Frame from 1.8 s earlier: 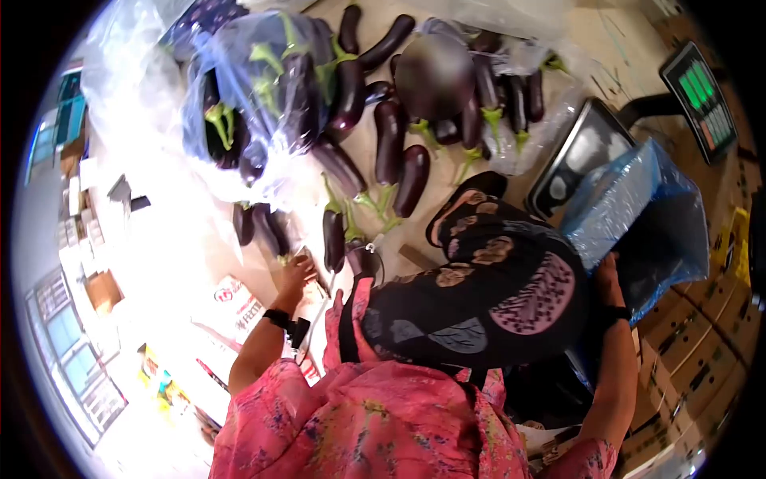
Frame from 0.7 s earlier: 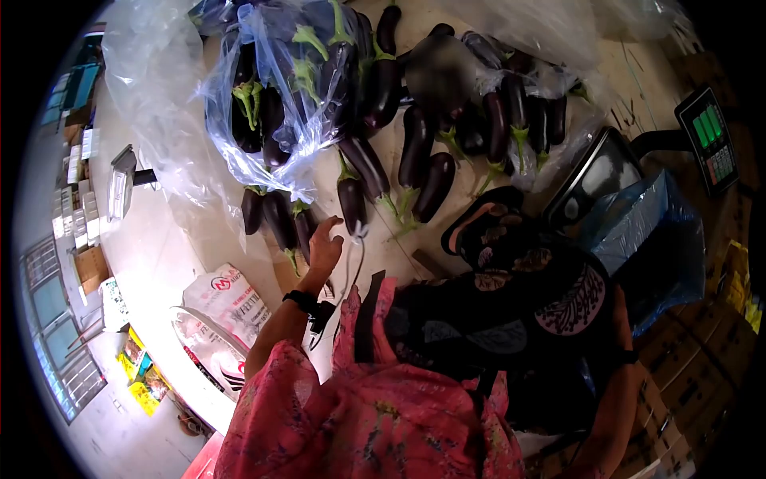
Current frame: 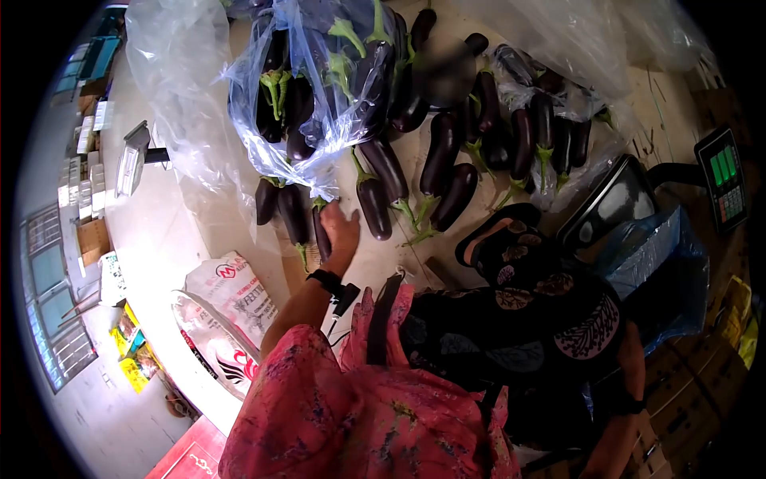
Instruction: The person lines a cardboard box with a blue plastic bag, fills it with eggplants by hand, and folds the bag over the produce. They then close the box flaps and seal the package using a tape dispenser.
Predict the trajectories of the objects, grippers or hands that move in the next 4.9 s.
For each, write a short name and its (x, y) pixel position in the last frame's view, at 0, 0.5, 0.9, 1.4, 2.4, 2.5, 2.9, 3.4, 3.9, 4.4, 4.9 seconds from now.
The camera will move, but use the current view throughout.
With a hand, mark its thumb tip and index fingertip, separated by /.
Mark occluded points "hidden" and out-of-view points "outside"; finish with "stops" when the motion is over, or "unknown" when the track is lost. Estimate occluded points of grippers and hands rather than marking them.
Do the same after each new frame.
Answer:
cardboard box with blue plastic liner: (656, 273) (656, 273) (656, 273) (656, 273) (656, 273) (656, 273) (656, 273) (621, 298) (613, 289) (604, 286) (628, 301)
purple eggplant: (293, 216) (294, 214) (329, 224) (338, 242) (678, 372) (673, 368) (629, 355) (598, 336) (595, 335) (602, 328) (602, 328)
purple eggplant: (322, 232) (322, 232) (348, 231) (390, 245) stops
left hand: (353, 213)/(338, 198) (301, 210)/(288, 211) (327, 221)/(329, 219) (329, 249)/(338, 246) (692, 385)/(696, 333) (681, 375)/(685, 329) (650, 358)/(645, 327) (608, 342)/(623, 300) (604, 337)/(628, 297) (727, 308)/(718, 278) (358, 202)/(360, 198)
right hand: (612, 329)/(608, 316) (620, 351)/(624, 331) (623, 349)/(622, 336) (639, 343)/(643, 327) (650, 397)/(677, 348) (651, 402)/(675, 351) (673, 364)/(679, 350) (662, 331)/(664, 324) (660, 323)/(663, 316) (662, 318)/(662, 313) (665, 330)/(667, 327)

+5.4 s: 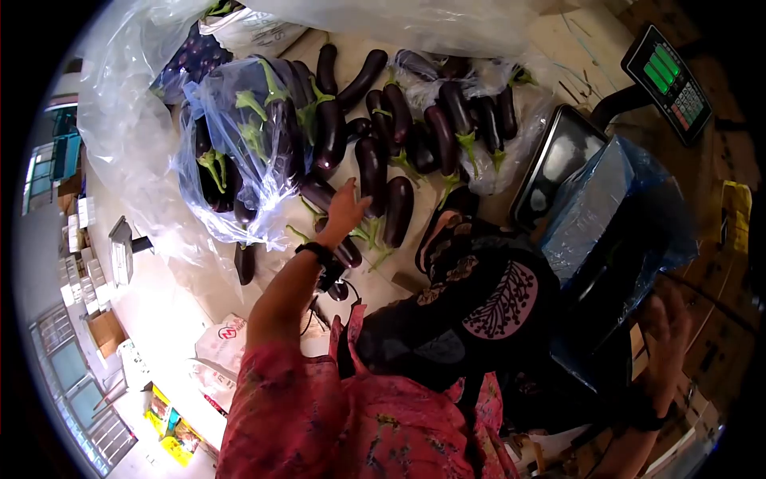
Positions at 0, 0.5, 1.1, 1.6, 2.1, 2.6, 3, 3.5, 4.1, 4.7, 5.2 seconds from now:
purple eggplant: (333, 274) (333, 274) (333, 274) (333, 274) (333, 274) (333, 274) (333, 274) (333, 274) (335, 254) stops
long purple eggplant: (372, 175) (386, 189) (684, 283) (666, 320) (589, 283) (583, 278) (582, 270) stops
purple eggplant: (245, 262) (245, 262) (245, 262) (245, 262) (245, 262) (245, 262) (245, 262) (245, 262) (245, 262) (246, 259) (263, 266)
left hand: (368, 199)/(356, 185) (382, 231)/(386, 192) (699, 221)/(714, 116) (702, 287)/(682, 246) (624, 263)/(608, 232) (607, 260)/(594, 231) (685, 269)/(669, 234) (303, 260)/(305, 261) (340, 252)/(333, 249) (256, 248)/(237, 239) (273, 264)/(261, 250)
right hand: (659, 298)/(658, 285) (628, 286)/(617, 263) (676, 366)/(663, 278) (618, 348)/(617, 320) (640, 371)/(645, 351) (648, 356)/(653, 338) (646, 366)/(657, 342) (578, 349)/(586, 305) (541, 344)/(539, 315) (581, 307)/(586, 282) (574, 316)/(581, 287)

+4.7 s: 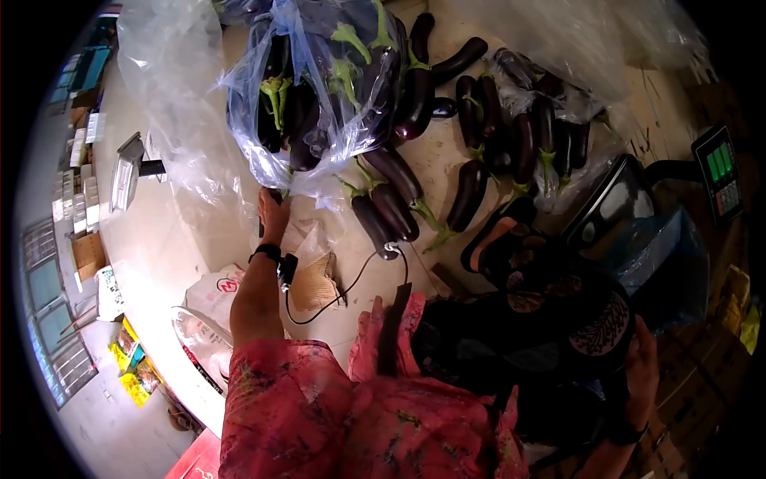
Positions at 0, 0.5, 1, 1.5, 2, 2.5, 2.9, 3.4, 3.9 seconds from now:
purple eggplant: (270, 210) (289, 221) (370, 227) (491, 171) (709, 367) (666, 316) (672, 316) (664, 324) (664, 325)
long purple eggplant: (395, 175) (395, 175) (395, 175) (395, 175) (395, 175) (395, 175) (395, 175) (394, 175) (457, 195)
left hand: (287, 200)/(267, 186) (302, 223)/(292, 204) (344, 229)/(351, 185) (445, 146)/(455, 107) (691, 359)/(725, 371) (670, 303)/(685, 283) (450, 197)/(445, 174) (406, 160)/(359, 154) (470, 212)/(460, 164)
right hand: (629, 338)/(630, 318) (620, 344)/(623, 321) (623, 337)/(619, 318) (658, 371)/(653, 347) (707, 362)/(697, 334) (673, 331)/(667, 307) (682, 342)/(671, 313) (677, 350)/(662, 329) (679, 346)/(664, 323)

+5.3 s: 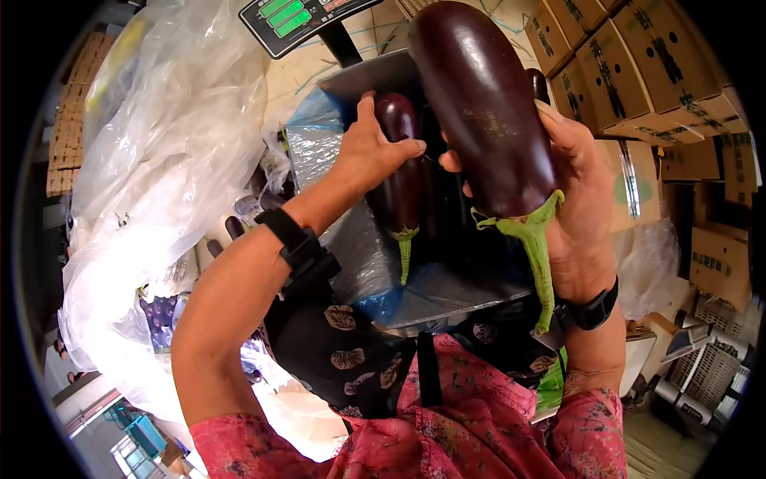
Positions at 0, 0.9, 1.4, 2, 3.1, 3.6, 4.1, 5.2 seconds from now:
cardboard box with blue plastic liner: (407, 198) (407, 198) (407, 188) (414, 188) (359, 176) (369, 170) stops
purple eggplant: hidden hidden hidden hidden hidden (324, 353) (297, 332) hidden
purple eggplant: (485, 114) (462, 145) (437, 143) (445, 141) (398, 135) stops
long purple eggplant: (399, 164) (340, 157) stops
left hand: (419, 145)/(371, 100) (382, 172)/(394, 136) (347, 172)/(346, 128) (356, 157)/(349, 132) (264, 153)/(283, 155) (320, 347)/(319, 348) (307, 323)/(309, 323) (269, 290)/(239, 290)
right hand: (543, 112)/(498, 100) (474, 145)/(468, 119) (424, 160)/(458, 117) (434, 156)/(423, 130) (417, 133)/(443, 116) (430, 97)/(446, 66) (337, 291)/(347, 260) (413, 318)/(414, 315)

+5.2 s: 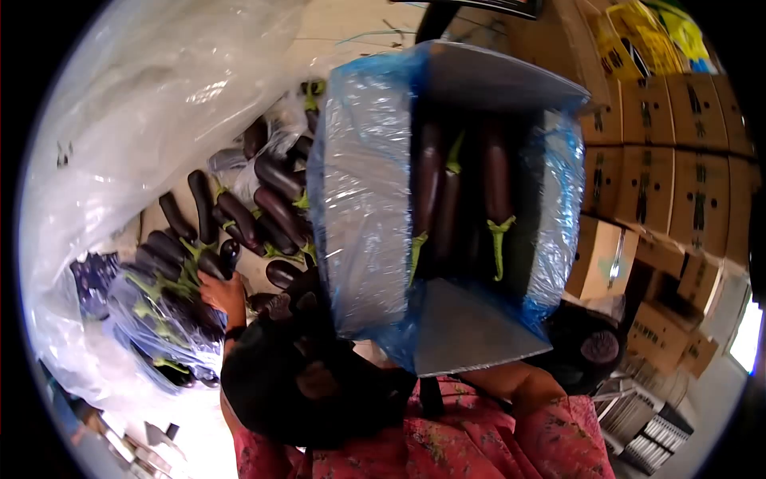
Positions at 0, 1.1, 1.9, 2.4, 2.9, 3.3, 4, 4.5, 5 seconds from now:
plump purple eggplant: (213, 268) (368, 397) (465, 247) (468, 247) (462, 238) (469, 244) (462, 232) stops
left hand: (234, 276)/(196, 271) (346, 459)/(327, 262) (487, 243)/(468, 170) (489, 248)/(470, 168) (476, 230)/(445, 163) (482, 231)/(471, 173) (525, 311)/(536, 253) (526, 308)/(542, 249) (135, 291)/(147, 239)
right hand: (400, 336)/(398, 330) (517, 405)/(513, 380) (527, 318)/(532, 304) (504, 307)/(511, 288) (507, 304)/(512, 281) (503, 301)/(505, 276) (615, 285)/(616, 248) (603, 284)/(601, 249) (554, 273)/(547, 240)

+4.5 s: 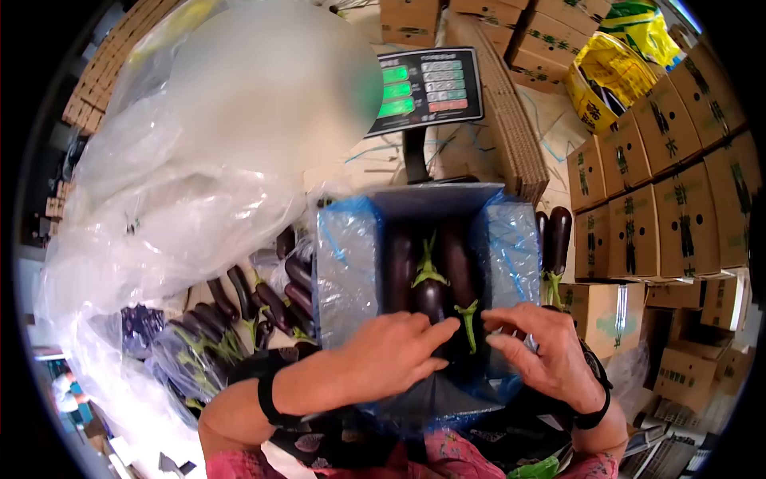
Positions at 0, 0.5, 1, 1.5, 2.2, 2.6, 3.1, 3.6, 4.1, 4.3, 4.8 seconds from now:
cardboard box with blue plastic liner: (427, 302) (427, 302) (427, 302) (419, 282) (424, 272) (424, 276) (422, 283) (413, 291) (425, 305) stops
purple eggplant: hidden hidden hidden (215, 416) (222, 410) (245, 433) (231, 430) (208, 414) (197, 397) (207, 397) (382, 371)
translucent blue bag of eggplants: hidden hidden (204, 404) (191, 397) (183, 399) (183, 399) (183, 399) (183, 399) (183, 399) hidden hidden
left hand: (441, 365)/(453, 322) (199, 327)/(209, 303) (269, 403)/(259, 394) (197, 348)/(185, 343) (227, 408)/(208, 403) (233, 432)/(246, 418) (212, 431)/(227, 412) (189, 415)/(204, 394) (174, 397)/(188, 363) (176, 392)/(191, 353) (395, 354)/(353, 276)
right hand: (495, 343)/(493, 316) (469, 339)/(468, 315) (417, 442)/(395, 398) (429, 412)/(397, 389) (432, 408)/(398, 386) (431, 407)/(398, 389) (423, 412)/(392, 393) (422, 416)/(389, 397) (422, 430)/(409, 395) (455, 380)/(450, 344) (450, 371)/(442, 337)

